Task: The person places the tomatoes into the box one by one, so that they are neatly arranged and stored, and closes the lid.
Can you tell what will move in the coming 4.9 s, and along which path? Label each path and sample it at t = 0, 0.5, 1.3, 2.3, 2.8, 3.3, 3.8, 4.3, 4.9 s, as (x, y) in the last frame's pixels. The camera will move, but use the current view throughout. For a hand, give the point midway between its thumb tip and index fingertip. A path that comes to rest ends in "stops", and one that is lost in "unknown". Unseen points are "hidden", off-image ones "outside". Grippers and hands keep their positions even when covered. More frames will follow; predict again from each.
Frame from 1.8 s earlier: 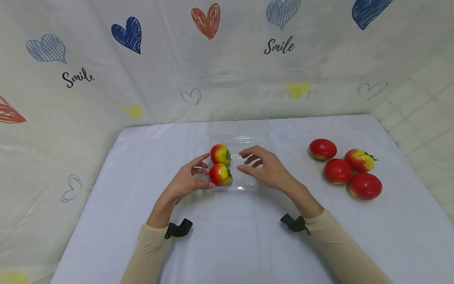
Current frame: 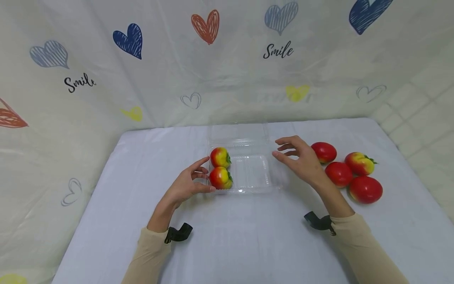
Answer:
red and yellow tomato: (324, 152) (324, 152) (324, 152) (324, 152) (324, 152) (324, 152) (319, 151) (316, 151) (312, 142)
right hand: (281, 148) (291, 144) (305, 140) (319, 139) (324, 141) (325, 146) (325, 147) (324, 149) (319, 140)

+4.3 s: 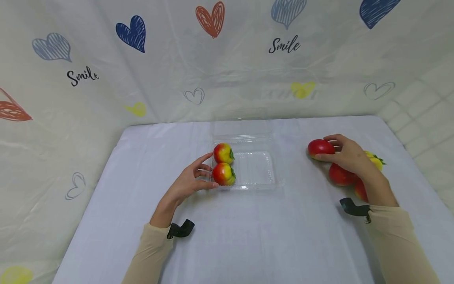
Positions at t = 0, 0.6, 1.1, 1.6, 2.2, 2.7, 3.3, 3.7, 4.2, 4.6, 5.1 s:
red and yellow tomato: (321, 149) (318, 140) (305, 141) (298, 142) (294, 146) (288, 144) (277, 144) (272, 144) (267, 146) (263, 146) (257, 147)
right hand: (329, 147) (324, 137) (310, 139) (304, 141) (297, 144) (292, 142) (280, 141) (273, 143) (269, 146) (267, 146) (262, 147)

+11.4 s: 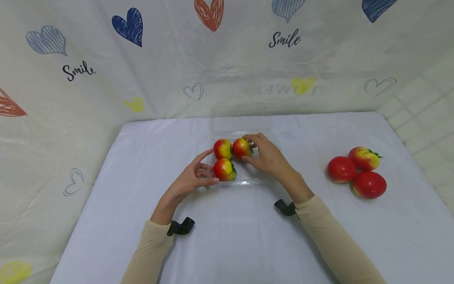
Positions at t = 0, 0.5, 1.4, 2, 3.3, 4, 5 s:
right hand: (249, 149) (249, 147) (256, 143) (267, 139) (288, 142) (301, 145) (324, 149)

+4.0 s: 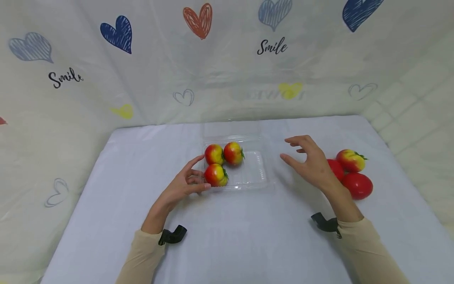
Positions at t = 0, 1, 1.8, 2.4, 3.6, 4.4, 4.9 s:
red and yellow tomato: (335, 169) (335, 169) (335, 169) (335, 169) (323, 174) (320, 163) (314, 161)
red and yellow tomato: (351, 160) (351, 160) hidden hidden (365, 163) stops
right hand: (290, 149) (313, 152) (324, 156) (331, 162) (325, 173) (323, 163) (317, 159)

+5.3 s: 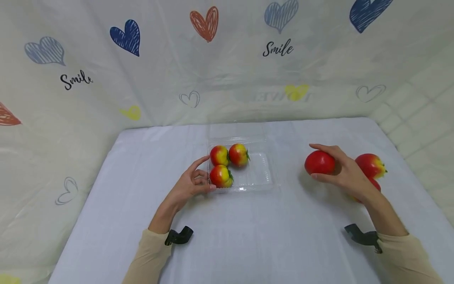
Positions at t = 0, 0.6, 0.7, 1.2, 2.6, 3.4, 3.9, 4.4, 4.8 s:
red and yellow tomato: (320, 163) (313, 160) (313, 161) (312, 160) (292, 157) (281, 159) (269, 162) (261, 164) (256, 168)
right hand: (320, 161) (314, 160) (313, 161) (310, 160) (290, 157) (283, 156) (274, 161) (266, 164) (261, 168)

